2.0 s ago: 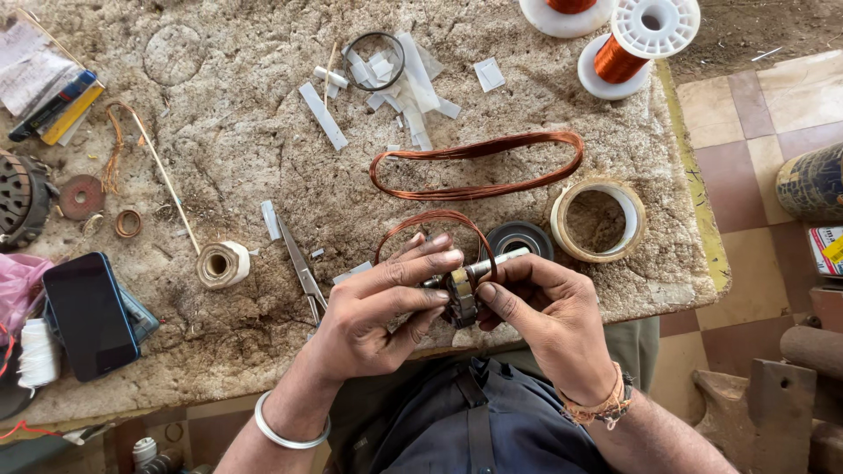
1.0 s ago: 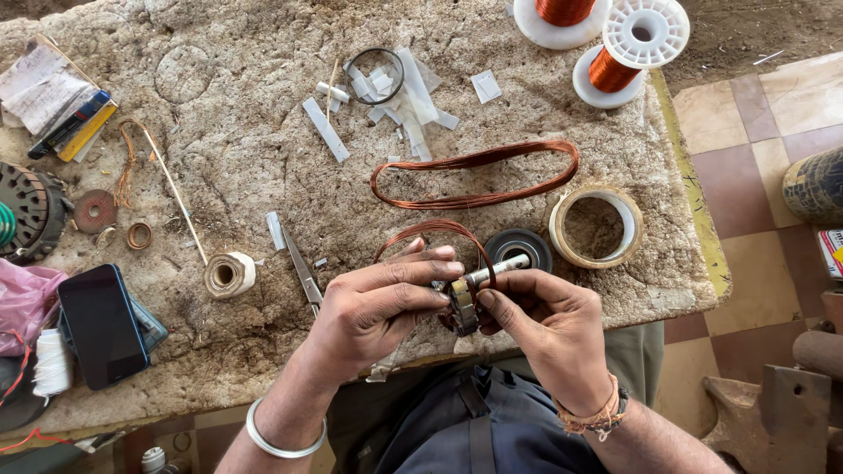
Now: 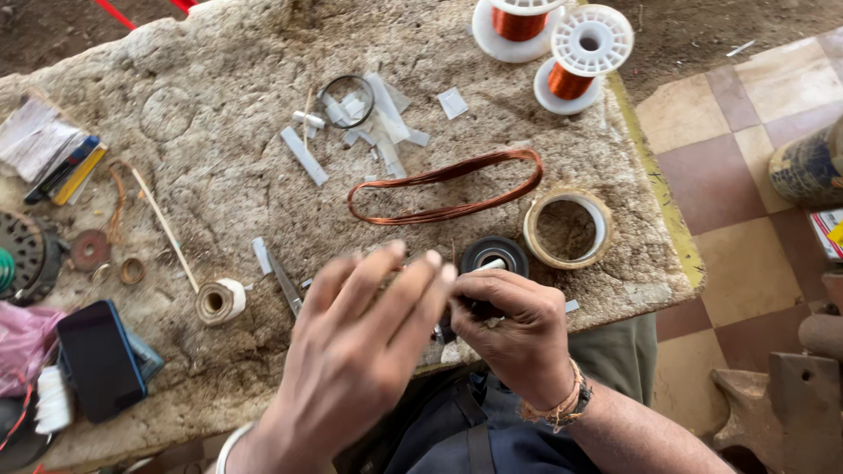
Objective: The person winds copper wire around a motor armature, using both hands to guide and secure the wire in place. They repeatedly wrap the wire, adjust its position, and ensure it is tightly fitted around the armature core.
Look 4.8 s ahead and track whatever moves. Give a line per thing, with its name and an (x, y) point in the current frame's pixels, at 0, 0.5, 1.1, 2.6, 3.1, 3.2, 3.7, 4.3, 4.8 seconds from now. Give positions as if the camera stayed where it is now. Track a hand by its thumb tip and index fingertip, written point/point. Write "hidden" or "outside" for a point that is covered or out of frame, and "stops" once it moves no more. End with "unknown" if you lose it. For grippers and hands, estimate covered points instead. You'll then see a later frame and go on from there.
slotted metal motor armature with shaft: (445, 324) (429, 299) (431, 304) (428, 306) (427, 304) (427, 306) (430, 305) (411, 291) (409, 292)
copper wire coil: (413, 289) (415, 316) (408, 317) (399, 313) (396, 317) (397, 319) (414, 304) (395, 323) (381, 346)
left hand: (417, 318)/(433, 279) (398, 298)/(396, 283) (421, 318)/(406, 292) (417, 303)/(409, 297) (418, 305)/(405, 301) (418, 307)/(407, 304) (417, 308)/(406, 306) (402, 339)/(394, 320) (367, 356)/(358, 343)
right hand: (452, 304)/(451, 284) (455, 298)/(450, 278) (450, 300)/(445, 279) (447, 306)/(448, 289) (448, 307)/(451, 291) (447, 313)/(449, 295) (445, 312)/(450, 298) (413, 340)/(396, 306) (404, 332)/(393, 313)

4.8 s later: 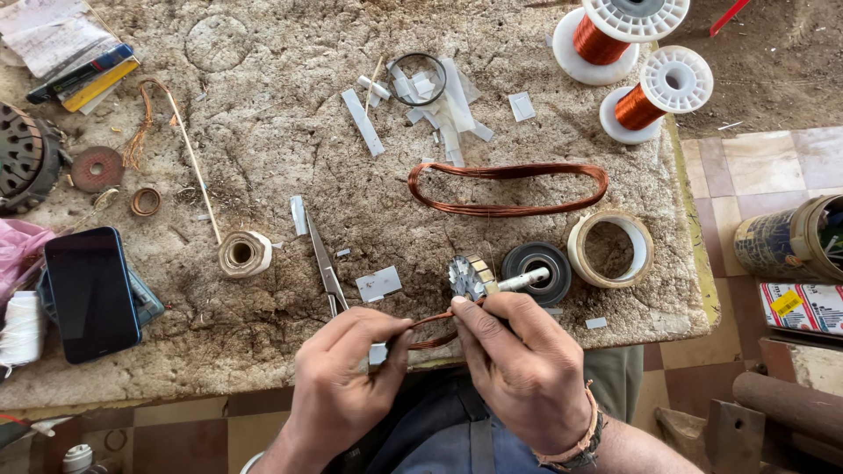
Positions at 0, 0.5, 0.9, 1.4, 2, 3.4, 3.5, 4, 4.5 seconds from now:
slotted metal motor armature with shaft: (473, 280) (477, 283) (488, 294) stops
copper wire coil: (431, 330) (430, 338) (442, 340) (457, 343) (475, 346) (484, 331) (485, 330) (477, 334) (479, 343)
left hand: (408, 338)/(403, 323) (422, 379)/(393, 322) (445, 375)/(491, 309) (456, 351)/(479, 315) (470, 345)/(482, 318) (475, 346)/(488, 329) (477, 345)/(491, 329) (486, 361)/(486, 329) (470, 361)/(481, 337)
right hand: (457, 320)/(457, 298) (465, 326)/(464, 304) (468, 346)/(473, 329) (461, 345)/(466, 334) (496, 343)/(508, 328) (517, 328)/(522, 316) (517, 326)/(522, 314) (512, 326)/(515, 313) (518, 322)/(515, 314)

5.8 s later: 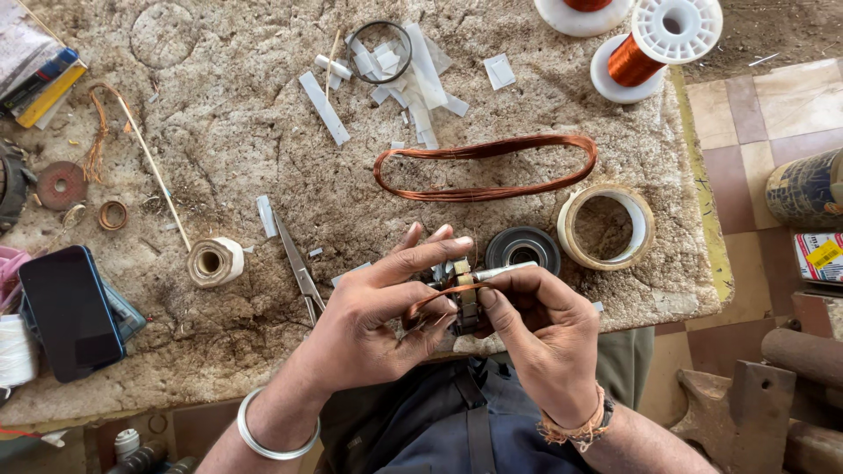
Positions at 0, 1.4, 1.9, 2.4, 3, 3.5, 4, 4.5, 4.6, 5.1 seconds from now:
copper wire coil: (440, 296) (453, 280) (453, 305) (479, 307) (479, 304) (442, 301) (442, 308) (438, 309) (428, 313) (424, 311)
left hand: (441, 321)/(442, 316) (454, 276)/(446, 266) (455, 295)/(461, 272) (453, 286)/(444, 280) (452, 286)/(443, 284) (446, 287)/(434, 290) (440, 291)/(433, 291) (421, 304)/(419, 306) (404, 308)/(407, 303) (393, 317)/(390, 310)
right hand: (489, 298)/(485, 285) (477, 280)/(476, 263) (481, 285)/(480, 265) (478, 288)/(475, 272) (479, 285)/(477, 271) (483, 293)/(479, 273) stops

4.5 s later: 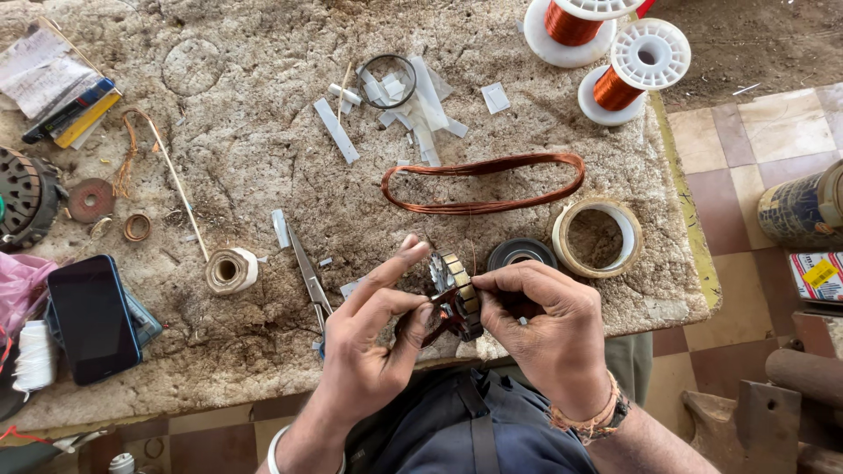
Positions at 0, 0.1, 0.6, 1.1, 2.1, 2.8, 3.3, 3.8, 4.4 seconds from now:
copper wire coil: (441, 313) (433, 317) (429, 315) (431, 321) (425, 321) (425, 317) (428, 319) (430, 313) (425, 320)
left hand: (426, 308)/(424, 310) (410, 312)/(412, 307) (399, 321)/(396, 315) (407, 342)/(426, 329) (385, 323)/(370, 328) (266, 314)/(290, 331) (296, 296)/(250, 275) (430, 321)/(400, 325) (364, 328)/(365, 334)

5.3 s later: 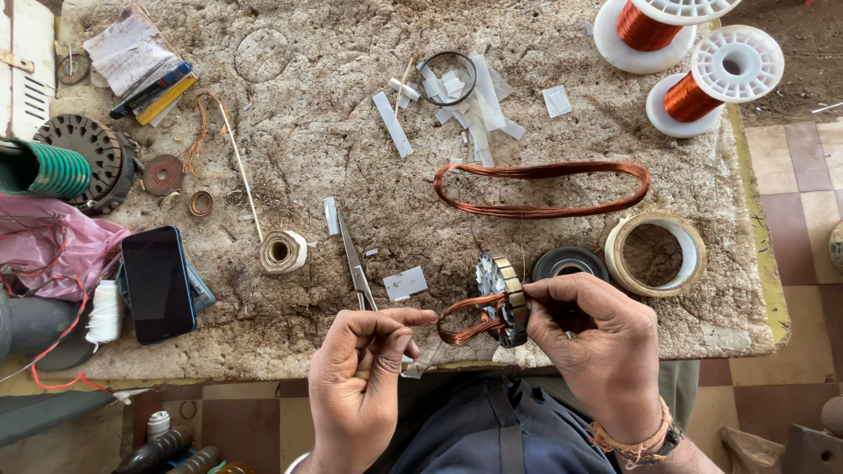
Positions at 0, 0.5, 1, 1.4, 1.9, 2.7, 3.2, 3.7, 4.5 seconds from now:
copper wire coil: (469, 319) (470, 319) (469, 319) (466, 319) (452, 323) (468, 317) (463, 322) (447, 323) (465, 319)
left hand: (401, 334)/(400, 332) (376, 309)/(370, 302) (419, 328)/(410, 316) (417, 320)/(406, 321) (392, 330)/(392, 330) (430, 327)/(424, 304) (425, 326)/(418, 319) (406, 322)/(396, 317) (435, 327)/(436, 312)
right hand: (529, 308)/(531, 289) (527, 307)/(529, 288) (529, 309)/(530, 288) (526, 310)/(527, 289) (515, 318)/(514, 295) (530, 311)/(530, 290) (526, 313)/(527, 294) (514, 323)/(512, 297) (528, 309)/(529, 290)

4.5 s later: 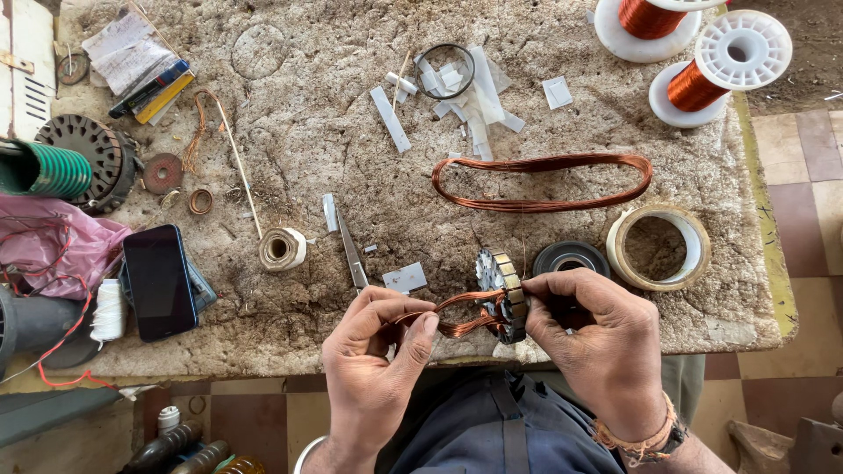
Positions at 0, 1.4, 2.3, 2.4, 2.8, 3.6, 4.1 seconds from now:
left hand: (434, 323)/(434, 308) (367, 329)/(387, 320) (398, 325)/(401, 323) (394, 325)/(401, 323) (328, 326)/(332, 325) (286, 286)/(255, 273) (481, 328)/(475, 281)

